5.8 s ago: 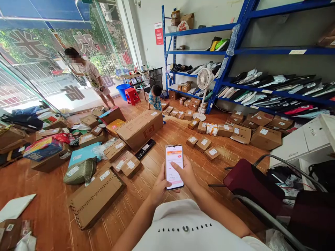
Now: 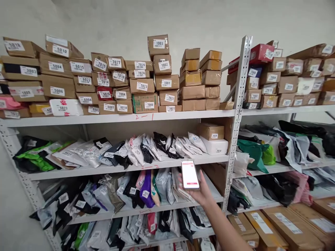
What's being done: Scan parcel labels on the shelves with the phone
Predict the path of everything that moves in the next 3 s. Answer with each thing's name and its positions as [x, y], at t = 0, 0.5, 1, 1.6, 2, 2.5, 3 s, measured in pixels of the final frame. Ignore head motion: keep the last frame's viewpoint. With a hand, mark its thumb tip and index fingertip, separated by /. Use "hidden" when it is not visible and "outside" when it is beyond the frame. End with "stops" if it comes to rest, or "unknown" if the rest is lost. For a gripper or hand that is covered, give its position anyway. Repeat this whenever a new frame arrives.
smartphone: [189, 174] [179, 139] [172, 134] stops
right hand: [199, 170]/[185, 171] [181, 135]/[178, 139] [163, 99]/[174, 93] [159, 96]/[174, 84] [161, 94]/[175, 82] [161, 92]/[175, 80] [163, 91]/[178, 80]

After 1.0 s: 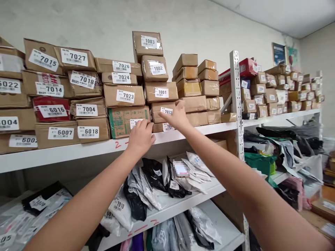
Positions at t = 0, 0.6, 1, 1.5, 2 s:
stack of cardboard boxes labeled 7022, 1001, 1002, 1003: [158, 84] [158, 84] [161, 81] [162, 76] [164, 76]
left hand: [153, 135]/[153, 125] [152, 130]/[157, 125] [153, 131]/[157, 126] [157, 126]/[159, 119] [152, 131]/[154, 128]
right hand: [161, 114]/[175, 105] [152, 111]/[173, 93] [156, 107]/[175, 91] [156, 104]/[176, 86] [159, 102]/[181, 87]

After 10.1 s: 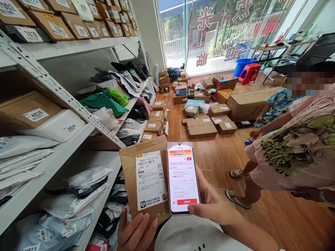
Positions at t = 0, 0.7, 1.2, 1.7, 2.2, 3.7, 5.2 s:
smartphone: [183, 179] [185, 175] [187, 174] [185, 176] [184, 176] [185, 175] [186, 168]
flat cardboard parcel labeled 7021: [148, 179] [148, 177] [148, 176] [146, 176] [144, 176] [146, 174] [147, 170]
left hand: [148, 223]/[155, 223] [149, 215]/[157, 218] [149, 216]/[156, 219] unknown
right hand: [190, 211]/[182, 162] [192, 203]/[186, 159] [194, 204]/[186, 158] [192, 203]/[188, 158] [193, 206]/[184, 159] [190, 201]/[186, 157] [191, 190]/[186, 153]

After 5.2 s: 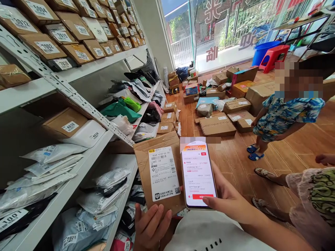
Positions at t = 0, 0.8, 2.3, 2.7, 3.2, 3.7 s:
smartphone: [198, 175] [201, 174] [263, 186] [224, 174] [197, 194] outside
flat cardboard parcel labeled 7021: [160, 174] [163, 173] outside outside hidden hidden
right hand: [205, 200]/[198, 158] [210, 199]/[202, 157] [285, 178]/[261, 171] [229, 163]/[219, 163] [200, 178]/[191, 179] outside

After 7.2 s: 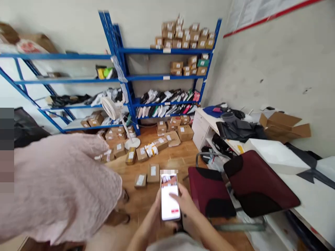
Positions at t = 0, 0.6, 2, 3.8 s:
smartphone: [170, 197] [180, 153] [149, 128] [174, 102]
right hand: [170, 196]/[170, 185] [181, 153]/[179, 149] [151, 131]/[150, 128] [177, 100]/[174, 103]

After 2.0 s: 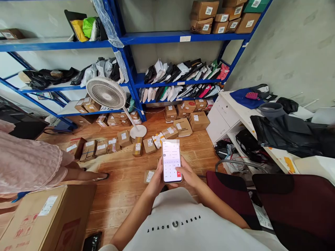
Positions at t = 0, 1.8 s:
smartphone: [172, 161] [199, 88]
left hand: [164, 164]/[166, 153] [196, 86]/[195, 89]
right hand: [176, 167]/[172, 157] [204, 84]/[198, 88]

